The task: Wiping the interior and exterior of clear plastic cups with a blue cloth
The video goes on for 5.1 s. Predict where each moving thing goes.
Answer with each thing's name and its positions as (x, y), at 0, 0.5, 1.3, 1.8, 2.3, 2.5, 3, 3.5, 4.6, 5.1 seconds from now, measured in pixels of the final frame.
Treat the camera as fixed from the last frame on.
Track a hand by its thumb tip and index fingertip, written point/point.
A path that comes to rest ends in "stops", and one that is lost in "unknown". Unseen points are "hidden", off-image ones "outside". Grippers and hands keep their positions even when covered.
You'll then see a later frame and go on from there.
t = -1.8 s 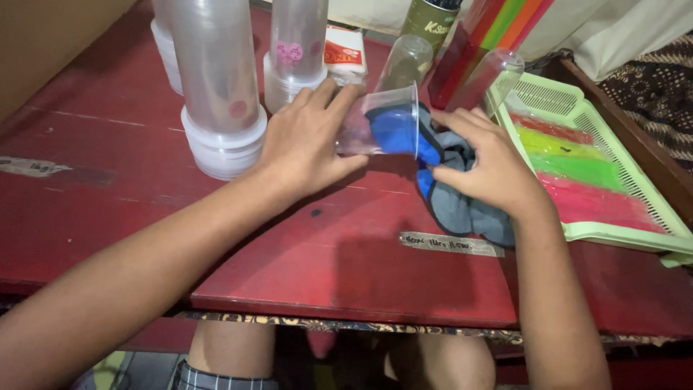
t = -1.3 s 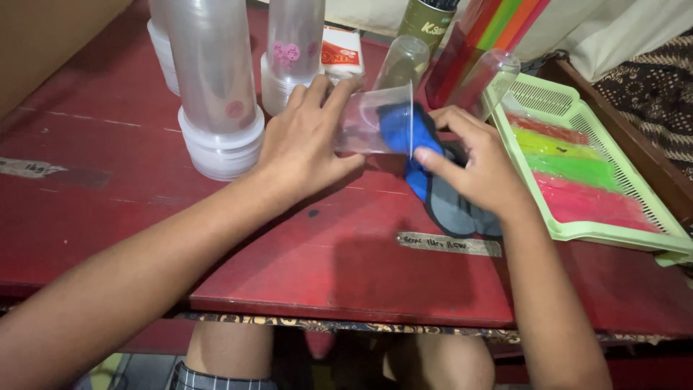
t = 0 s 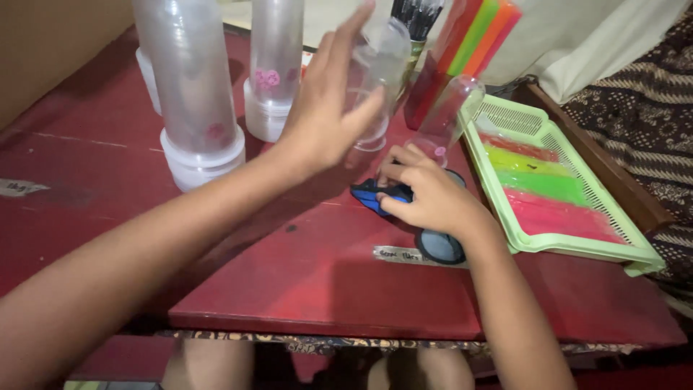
blue and grey cloth: (414, 214) (446, 209) (424, 215) stops
clear plastic cup: (375, 65) (438, 19) (406, 58) (396, 92) (388, 110) (388, 110) (388, 110) (381, 106) stops
stack of clear plastic cups: (193, 97) (193, 97) (193, 97) (193, 97) (193, 97) (193, 97) (193, 97) (193, 97) (189, 87) (235, 101)
left hand: (377, 92)/(371, 11) outside (428, 58)/(405, 11) (419, 96)/(394, 48) (403, 118)/(388, 72) (403, 117)/(385, 73) (406, 120)/(387, 67) (409, 92)/(375, 30) (220, 66)/outside (254, 124)/(203, 36)
right hand: (379, 197)/(383, 191) (375, 192)/(385, 189) (369, 198)/(380, 199) (369, 199)/(380, 200) (368, 200)/(378, 199) (362, 203)/(377, 199) (366, 185)/(380, 194) (392, 161)/(405, 168) (365, 177)/(373, 175) (367, 165)/(372, 166)

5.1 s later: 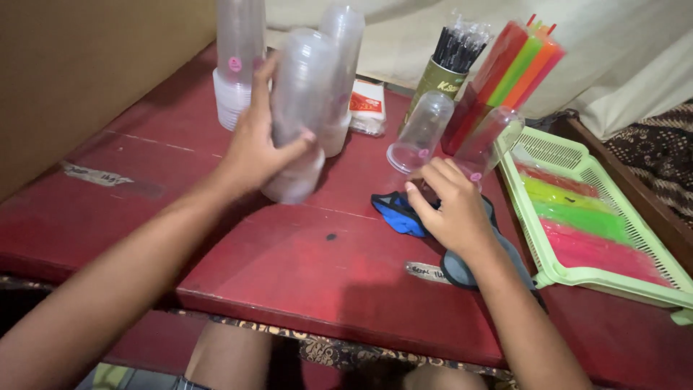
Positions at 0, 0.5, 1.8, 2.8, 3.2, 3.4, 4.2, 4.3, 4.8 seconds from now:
stack of clear plastic cups: (299, 117) (379, 172) (370, 189) (370, 186) (361, 186) (361, 185) (373, 180) (373, 182) (375, 176)
left hand: (313, 138)/(282, 62) (360, 214)/(370, 126) (335, 213)/(358, 147) (349, 149)/(354, 144) (323, 194)/(340, 151) (326, 201)/(339, 151) (369, 147)/(376, 141) (370, 148)/(377, 141) (362, 143)/(369, 136)
right hand: (408, 183)/(413, 184) (445, 172)/(441, 147) (410, 233)/(401, 170) (416, 230)/(401, 181) (410, 228)/(397, 179) (410, 224)/(399, 174) (396, 238)/(395, 189) (405, 236)/(402, 191) (418, 224)/(410, 169)

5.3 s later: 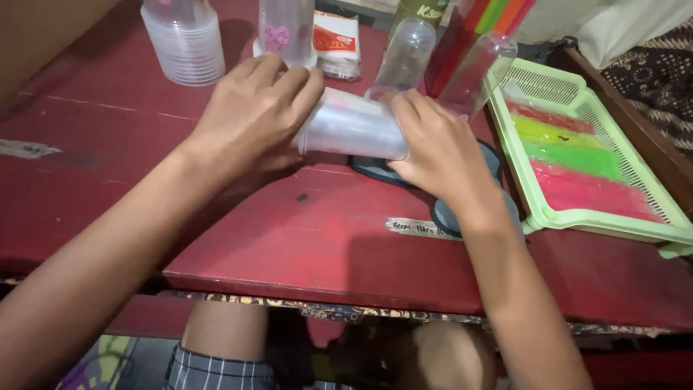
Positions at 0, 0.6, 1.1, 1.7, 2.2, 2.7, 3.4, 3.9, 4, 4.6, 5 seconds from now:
stack of clear plastic cups: (330, 121) (342, 132) (329, 133) (293, 93) (216, 53) (213, 49) (213, 43) stops
clear plastic cup: hidden hidden hidden (450, 89) (450, 81) (434, 92) (368, 92) (339, 125) (337, 124) (342, 121) (349, 115)
left hand: (300, 133)/(313, 68) (315, 106)/(321, 93) (298, 147)/(301, 99) (276, 136)/(268, 63) (245, 115)/(215, 46) (237, 59)/outside (342, 149)/(364, 55) (341, 164)/(368, 80) (334, 166)/(361, 84) (335, 161)/(345, 83) (329, 157)/(348, 75)
right hand: (396, 157)/(388, 106) (391, 181)/(386, 128) (393, 171)/(380, 111) (457, 134)/(480, 79) (419, 143)/(458, 80) (410, 139)/(501, 33) (400, 136)/(416, 74) (383, 136)/(377, 138) (382, 144)/(372, 138) (389, 127)/(377, 123) (397, 116)/(387, 113)

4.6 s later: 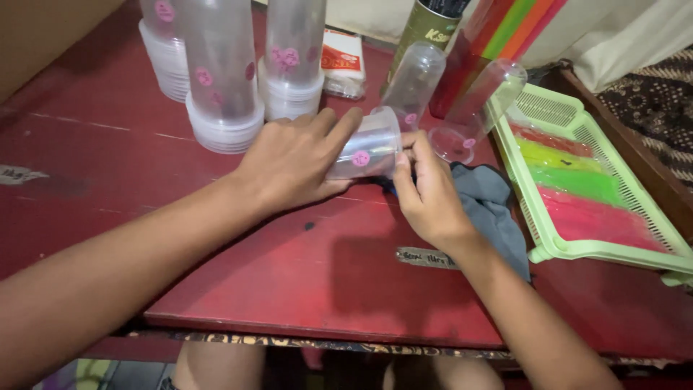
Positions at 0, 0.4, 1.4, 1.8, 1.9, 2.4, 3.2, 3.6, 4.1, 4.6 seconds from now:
clear plastic cup: (352, 148) (360, 142) (376, 152) (373, 152) (377, 151) (382, 159) (329, 150) (332, 129) (336, 130) (324, 113)
clear plastic cup: hidden hidden hidden hidden hidden hidden (480, 107) (420, 107) (402, 112) (470, 87)
left hand: (343, 188)/(357, 110) (336, 183)/(360, 102) (348, 141)/(385, 116) (331, 151)/(369, 114) (333, 176)/(373, 115) (348, 206)/(370, 130) (314, 187)/(357, 156) (339, 173)/(362, 115) (356, 180)/(370, 104) (346, 140)/(329, 101)
right hand: (402, 156)/(389, 151) (410, 146)/(399, 141) (427, 138)/(415, 143) (434, 139)/(417, 143) (442, 134)/(422, 139) (451, 136)/(420, 144) (588, 110)/(550, 106) (475, 119)/(466, 119) (438, 148)/(429, 114) (419, 147)/(436, 124)

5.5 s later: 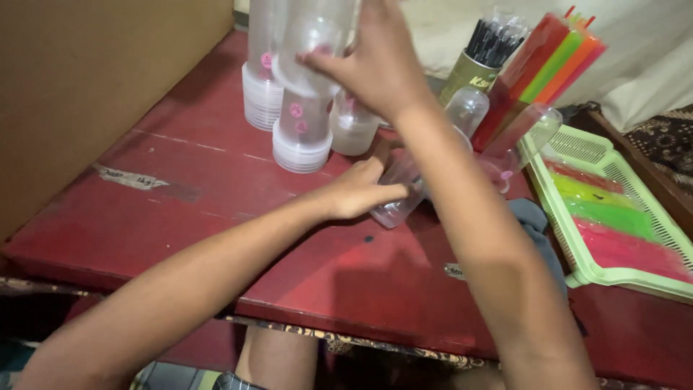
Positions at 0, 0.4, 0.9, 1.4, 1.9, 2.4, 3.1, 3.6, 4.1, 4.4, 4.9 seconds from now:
blue and grey cloth: (524, 227) (524, 227) (524, 227) (512, 217) (518, 202) (520, 214) (507, 220) (510, 217) (510, 222) (514, 224) (508, 216)
clear plastic cup: (409, 182) (420, 169) (407, 153) (413, 155) (422, 146) (423, 150) (431, 156) (433, 156) (428, 149) (432, 156) (444, 159)
clear plastic cup: (316, 38) (311, 74) stops
left hand: (413, 191)/(405, 147) (415, 181)/(416, 141) (409, 174)/(398, 127) (416, 171)/(395, 121) (429, 151)/(407, 127) (423, 151)/(412, 139) (427, 159)/(422, 144) (419, 157)/(426, 138) (421, 153)/(418, 121) (417, 169)/(413, 137) (425, 179)/(427, 138)
right hand: (300, 54)/outside (303, 62)/(321, 13) (451, 78)/(462, 45) (428, 197)/(439, 173) (500, 156)/(510, 143) (440, 182)/(442, 160) (449, 181)/(441, 167) (472, 162)/(499, 122) (428, 188)/(427, 168) (443, 184)/(446, 156) (493, 157)/(504, 137)

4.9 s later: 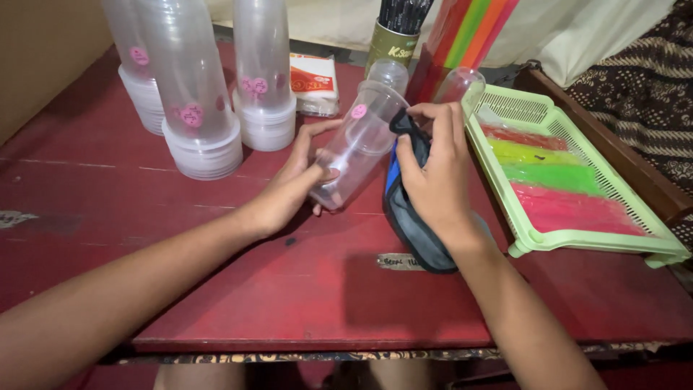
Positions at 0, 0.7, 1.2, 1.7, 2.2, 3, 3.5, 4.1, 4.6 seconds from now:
blue and grey cloth: (414, 204) (424, 217) (407, 212) (407, 203) (413, 215) (412, 202) (420, 191) (394, 220) (410, 217)
clear plastic cup: (356, 146) (353, 126) (362, 137) (361, 136) (345, 123) (363, 143) (365, 131) (340, 110) (347, 115)
left hand: (335, 172)/(338, 125) (342, 194)/(329, 104) (345, 201)/(346, 118) (349, 201)/(343, 114) (350, 191)/(327, 108) (350, 209)/(348, 126) (354, 208)/(349, 115) (333, 182)/(312, 94) (338, 192)/(320, 102)
right hand: (405, 136)/(409, 113) (346, 180)/(334, 162) (388, 147)/(380, 126) (401, 137)/(401, 111) (349, 178)/(331, 164) (400, 135)/(402, 104) (434, 116)/(431, 105) (372, 166)/(354, 168) (426, 157)/(429, 151)

